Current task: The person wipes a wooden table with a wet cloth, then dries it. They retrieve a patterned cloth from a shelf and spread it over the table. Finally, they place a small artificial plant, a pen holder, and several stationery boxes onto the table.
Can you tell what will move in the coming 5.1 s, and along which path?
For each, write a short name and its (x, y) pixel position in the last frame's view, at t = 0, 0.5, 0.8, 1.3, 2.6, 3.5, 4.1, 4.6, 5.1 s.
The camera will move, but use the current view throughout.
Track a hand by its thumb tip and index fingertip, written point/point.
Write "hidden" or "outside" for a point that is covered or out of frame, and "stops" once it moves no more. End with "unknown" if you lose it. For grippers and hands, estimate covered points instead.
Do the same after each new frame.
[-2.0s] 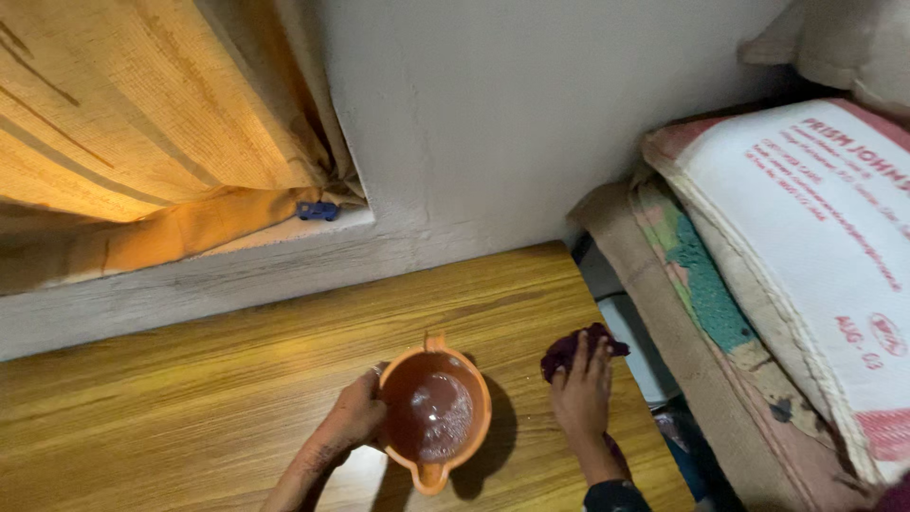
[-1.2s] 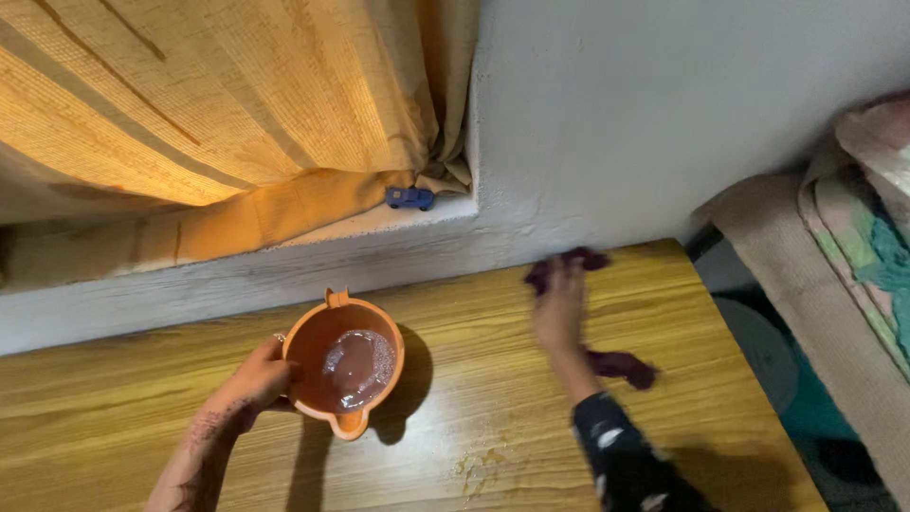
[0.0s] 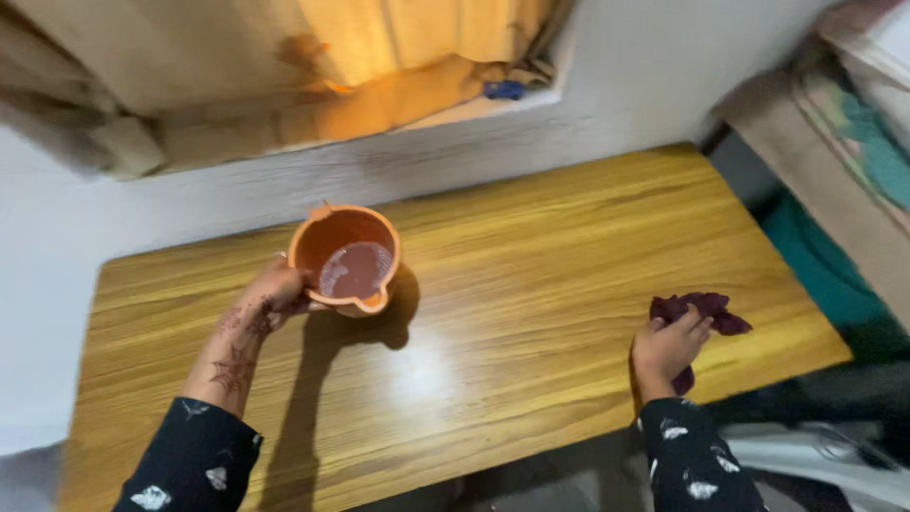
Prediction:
orange plastic mug: (346, 257) (136, 335) (119, 326) (68, 294) outside (107, 302) (346, 301) (536, 319) (841, 503)
small dark purple wet cloth: (692, 314) (392, 323) (409, 238) (393, 234) (158, 418) (75, 457) (571, 354) (595, 320) outside
left hand: (312, 276)/(314, 269) (82, 365)/(92, 350) (46, 352)/(59, 319) outside/(7, 287) outside (33, 326)/(54, 323) (301, 303)/(315, 274) (509, 304)/(526, 273) (765, 459)/(799, 433)
right hand: (640, 318)/(667, 299) (417, 350)/(411, 322) (394, 262)/(406, 239) (392, 261)/(400, 234) (155, 454)/(158, 423) (112, 486)/(97, 453) (568, 386)/(584, 358) (631, 334)/(608, 318) outside

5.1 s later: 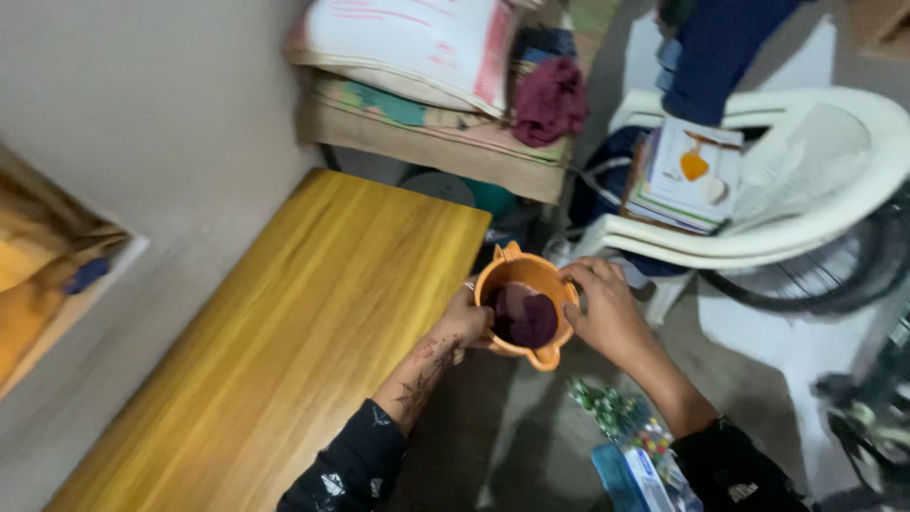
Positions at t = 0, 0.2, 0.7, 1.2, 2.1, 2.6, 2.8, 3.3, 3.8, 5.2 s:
orange plastic mug: (525, 304) (647, 330) (729, 398) (710, 414) (834, 337) hidden hidden hidden hidden hidden
larger maroon dry cloth: (549, 100) (549, 100) (549, 100) (549, 100) (549, 100) (549, 100) (527, 139) (428, 208) (366, 253) (384, 266)
left hand: (490, 318)/(495, 282) (610, 338)/(611, 301) (703, 377)/(705, 363) (675, 365)/(674, 366) (753, 277)/(759, 271) (423, 179)/(428, 163) (361, 159)/(370, 150) (403, 210)/(404, 201) (369, 266)/(342, 254) (268, 324)/(233, 337)
right hand: (565, 307)/(563, 281) (686, 350)/(678, 344) (748, 420)/(743, 423) (691, 427)/(703, 440) (841, 290)/(839, 280) (576, 149)/(574, 139) (511, 150)/(519, 117) (431, 165)/(424, 171) (393, 255)/(364, 240) (400, 293)/(374, 275)

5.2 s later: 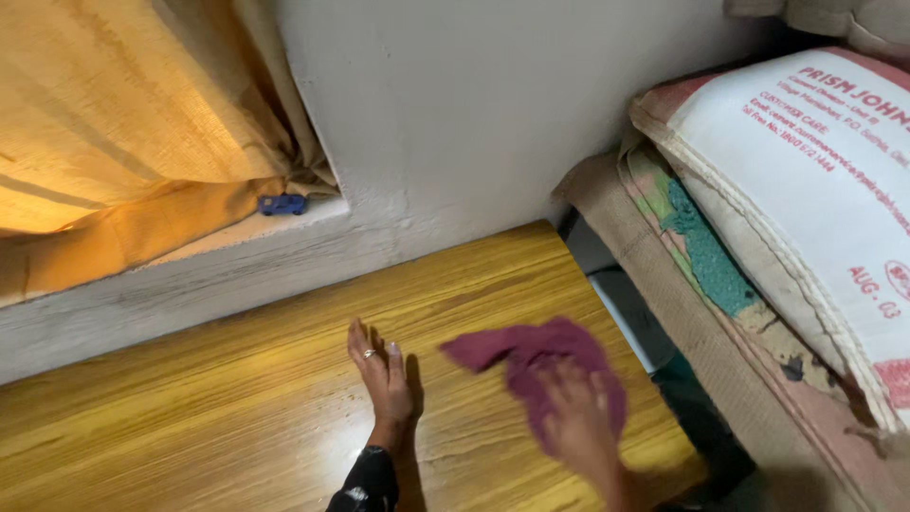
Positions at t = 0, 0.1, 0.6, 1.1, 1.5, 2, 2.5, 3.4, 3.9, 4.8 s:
larger maroon dry cloth: (555, 370) (607, 350) (562, 459) (482, 324) (457, 271) (339, 298) (150, 392) outside outside outside
left hand: (394, 342)/(358, 317) (388, 344)/(359, 316) (361, 384)/(351, 351) (358, 378)/(348, 344) (369, 374)/(353, 337) (208, 404)/(196, 367) outside outside outside outside
right hand: (544, 415)/(535, 370) (577, 393)/(584, 353) (534, 483)/(571, 458) (457, 350)/(470, 309) (409, 278)/(438, 247) (273, 332)/(313, 286) (140, 434)/(140, 398) outside outside outside

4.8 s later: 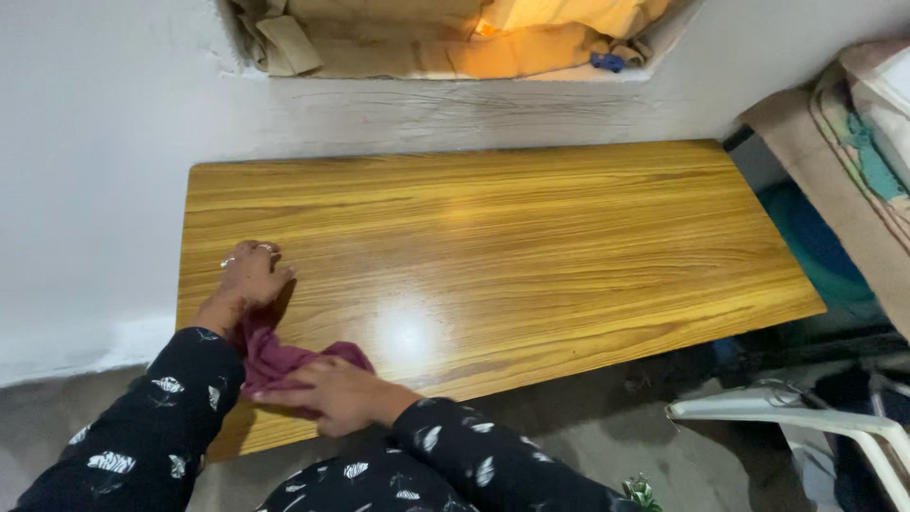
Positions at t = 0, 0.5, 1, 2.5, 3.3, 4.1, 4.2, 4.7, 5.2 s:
larger maroon dry cloth: (296, 370) (501, 263) (521, 316) (649, 294) (627, 174) (580, 176) (552, 176) (323, 338) (523, 311)
left hand: (289, 270)/(271, 250) (323, 267)/(311, 252) (376, 249)/(375, 242) (588, 207)/(587, 205) (527, 215)/(509, 180) (337, 249)/(323, 238) (274, 264)/(262, 253) (285, 234)/(284, 224) (439, 244)/(440, 237)
right hand: (328, 423)/(271, 388) (448, 329)/(455, 290) (539, 354)/(541, 320) (681, 314)/(662, 287) (634, 190)/(639, 168) (567, 192)/(576, 167) (526, 199)/(532, 177) (399, 355)/(361, 333) (520, 357)/(520, 329)

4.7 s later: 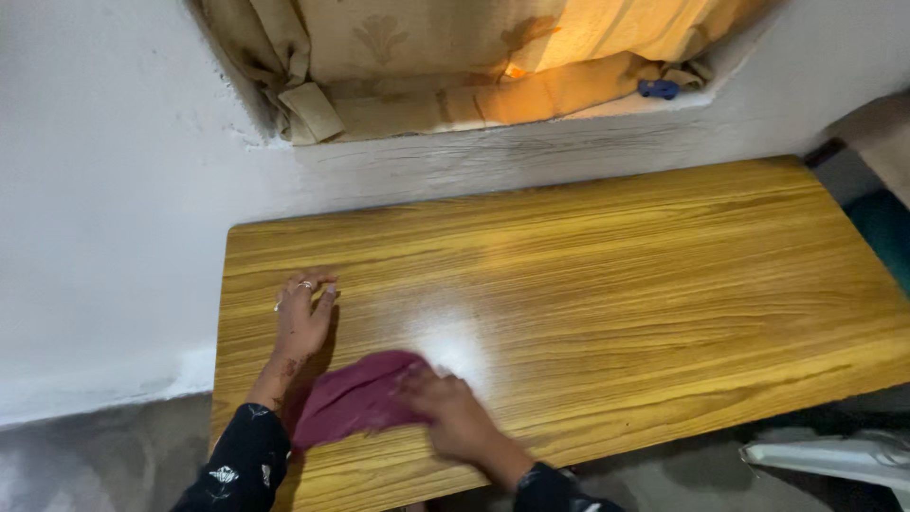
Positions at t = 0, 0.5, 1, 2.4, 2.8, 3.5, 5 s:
larger maroon dry cloth: (367, 398) (587, 366) outside hidden hidden hidden outside
wooden table: (555, 320) (555, 320) (555, 320) (555, 320) (574, 276) (576, 289) (577, 296)
left hand: (332, 286)/(332, 275) (488, 294)/(490, 284) outside (293, 386)/(236, 384) (274, 367)/(258, 386) (269, 386)/(268, 406) (776, 337)/(744, 292)
right hand: (445, 418)/(406, 393) (580, 418)/(580, 384) outside (523, 400)/(536, 325) (361, 496)/(354, 381) (379, 490)/(348, 392) (907, 286)/outside

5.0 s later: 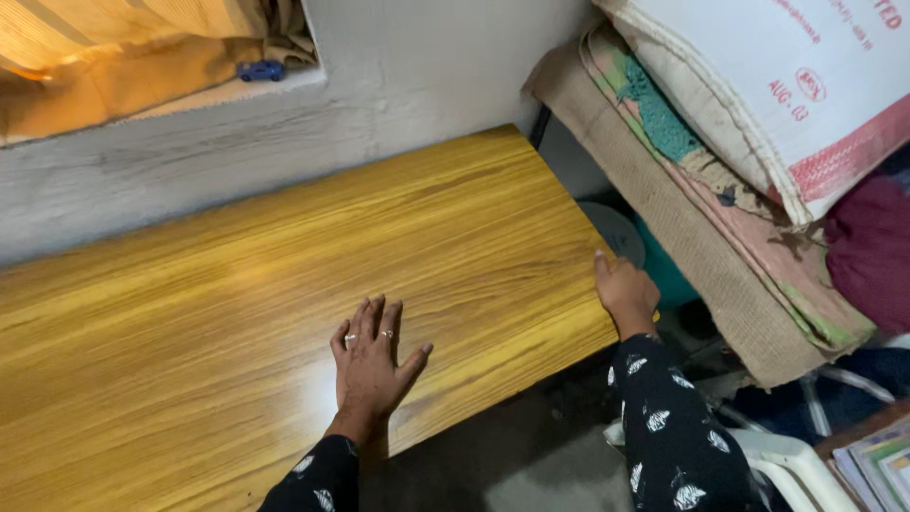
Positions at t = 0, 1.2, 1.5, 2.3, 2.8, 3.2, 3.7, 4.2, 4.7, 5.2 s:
wooden table: (291, 334) (269, 359) (313, 337) (443, 369) stops
left hand: (426, 349)/(394, 303) (431, 380)/(393, 331) (417, 375)/(386, 320) (425, 300)/(411, 265) (562, 97)/(589, 36) outside (812, 131)/(848, 118) outside unknown
right hand: (599, 258)/(620, 270) (609, 290)/(633, 327) (603, 309)/(625, 340) (618, 411)/(626, 397) (904, 430)/(907, 419) outside outside outside unknown

